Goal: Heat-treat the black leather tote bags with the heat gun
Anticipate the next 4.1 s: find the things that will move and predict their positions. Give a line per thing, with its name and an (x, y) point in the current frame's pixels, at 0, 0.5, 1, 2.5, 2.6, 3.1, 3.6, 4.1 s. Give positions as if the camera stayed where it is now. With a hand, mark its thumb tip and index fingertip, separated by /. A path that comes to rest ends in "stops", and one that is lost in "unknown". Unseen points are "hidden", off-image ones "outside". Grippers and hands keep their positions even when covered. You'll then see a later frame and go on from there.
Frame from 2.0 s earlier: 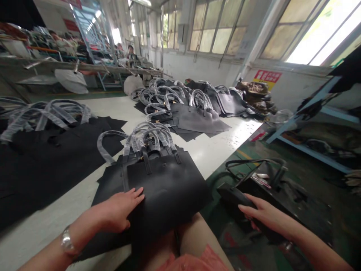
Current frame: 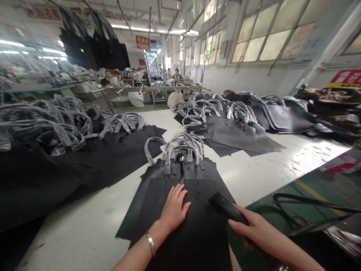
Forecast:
black handheld heat gun with hose: (228, 210) (212, 189) (199, 171) (187, 172) (192, 173) (202, 189) stops
black leather tote bag panel: (183, 218) (171, 207) (158, 194) (158, 194) (158, 194) (175, 186) (178, 178) (174, 209)

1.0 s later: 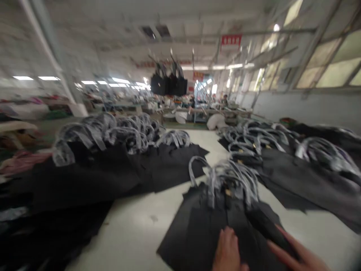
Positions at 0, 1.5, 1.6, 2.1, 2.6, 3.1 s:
black handheld heat gun with hose: (268, 229) (249, 221) (256, 228) (267, 259) (267, 261) (267, 263)
black leather tote bag panel: (226, 237) (226, 237) (226, 237) (232, 235) (238, 226) outside
left hand: outside/(239, 245) outside (231, 263)/(231, 257) (228, 199)/(229, 196) (230, 203)/(230, 199) (210, 213)/(209, 209)
right hand: (261, 241)/(256, 218) (248, 232)/(245, 212) (258, 239)/(254, 218) outside/(267, 250) unknown

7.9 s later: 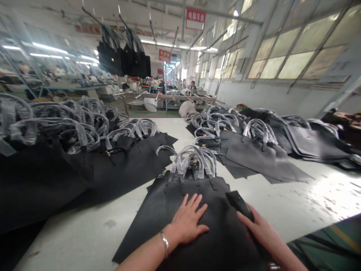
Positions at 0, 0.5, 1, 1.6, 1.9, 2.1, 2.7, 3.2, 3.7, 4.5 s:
black handheld heat gun with hose: (241, 206) (233, 187) (245, 192) (249, 198) (235, 191) (244, 189) (199, 208) (180, 212) (172, 205) (202, 227)
left hand: (208, 231)/(208, 204) (214, 255)/(213, 222) (210, 262)/(212, 225) unknown
right hand: (237, 211)/(239, 205) (227, 188)/(230, 192) (238, 189)/(240, 191) (242, 195)/(245, 198) (230, 189)/(233, 190) (238, 189)/(240, 190) (197, 213)/(195, 206) (178, 219)/(178, 214) (170, 210)/(171, 203) (205, 245)/(204, 221)

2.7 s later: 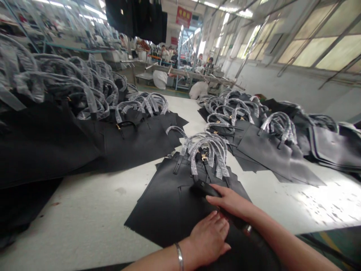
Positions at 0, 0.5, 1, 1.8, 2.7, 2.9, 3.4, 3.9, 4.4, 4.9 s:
black handheld heat gun with hose: (210, 193) (190, 193) (183, 185) (209, 209) (209, 210) (209, 211) (197, 204) (200, 190) (206, 195) (226, 197)
left hand: (233, 248)/(228, 224) (233, 251)/(226, 231) (232, 249)/(227, 230) (185, 188)/(181, 191) (177, 169)/(176, 175) (182, 193)/(180, 184) (185, 197)/(185, 195) (183, 196)/(184, 193) (184, 196)/(184, 192) (195, 179)/(199, 175)
right hand: (208, 197)/(205, 190) (189, 199)/(188, 194) (182, 190)/(181, 184) (211, 225)/(211, 204) (213, 228)/(211, 206) (213, 228)/(211, 206) (200, 216)/(195, 197) (200, 201)/(200, 185) (205, 204)/(202, 188) (227, 208)/(225, 191)

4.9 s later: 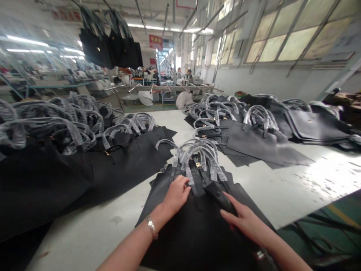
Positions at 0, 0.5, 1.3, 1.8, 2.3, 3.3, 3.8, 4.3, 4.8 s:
black handheld heat gun with hose: (221, 199) (220, 200) (240, 207) (236, 209) (237, 212) (351, 257) (297, 240) (294, 242) (286, 240)
black leather tote bag panel: (203, 226) (207, 204) (215, 236) (212, 239) (213, 235) (203, 230) (184, 225) (188, 219) (190, 217)
left hand: (188, 188)/(191, 183) (202, 170)/(205, 170) (210, 208)/(207, 204) (218, 219)/(215, 206) (204, 210)/(204, 203) (195, 201)/(189, 201) (160, 185)/(153, 177) (235, 210)/(233, 212) (239, 213)/(234, 211)
right hand: (222, 209)/(219, 193) (225, 219)/(220, 199) (240, 219)/(237, 199) (238, 224)/(232, 205) (239, 226)/(235, 206) (344, 261)/(333, 250) (302, 252)/(289, 232) (300, 256)/(289, 233) (291, 251)/(284, 234)

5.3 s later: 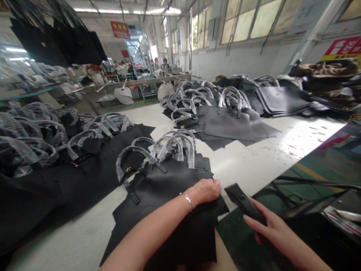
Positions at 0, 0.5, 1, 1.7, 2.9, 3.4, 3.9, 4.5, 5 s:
black handheld heat gun with hose: (246, 205) (231, 205) (221, 198) (215, 186) (203, 173) hidden hidden (187, 199) (178, 181)
black leather tote bag panel: (168, 209) (164, 212) (163, 212) (167, 229) (169, 218) (153, 171) (173, 228) (171, 226) (169, 225)
left hand: (215, 188)/(214, 189) (201, 194)/(204, 189) (197, 194)/(202, 190) (212, 236)/(217, 218) (168, 190)/(162, 189) (129, 160)/(141, 165) (126, 187)/(126, 186) (167, 201)/(156, 177) (168, 205)/(157, 178)
right hand: (244, 214)/(245, 199) (227, 208)/(226, 208) (219, 203)/(217, 199) (210, 191)/(211, 182) (201, 181)/(205, 170) unknown

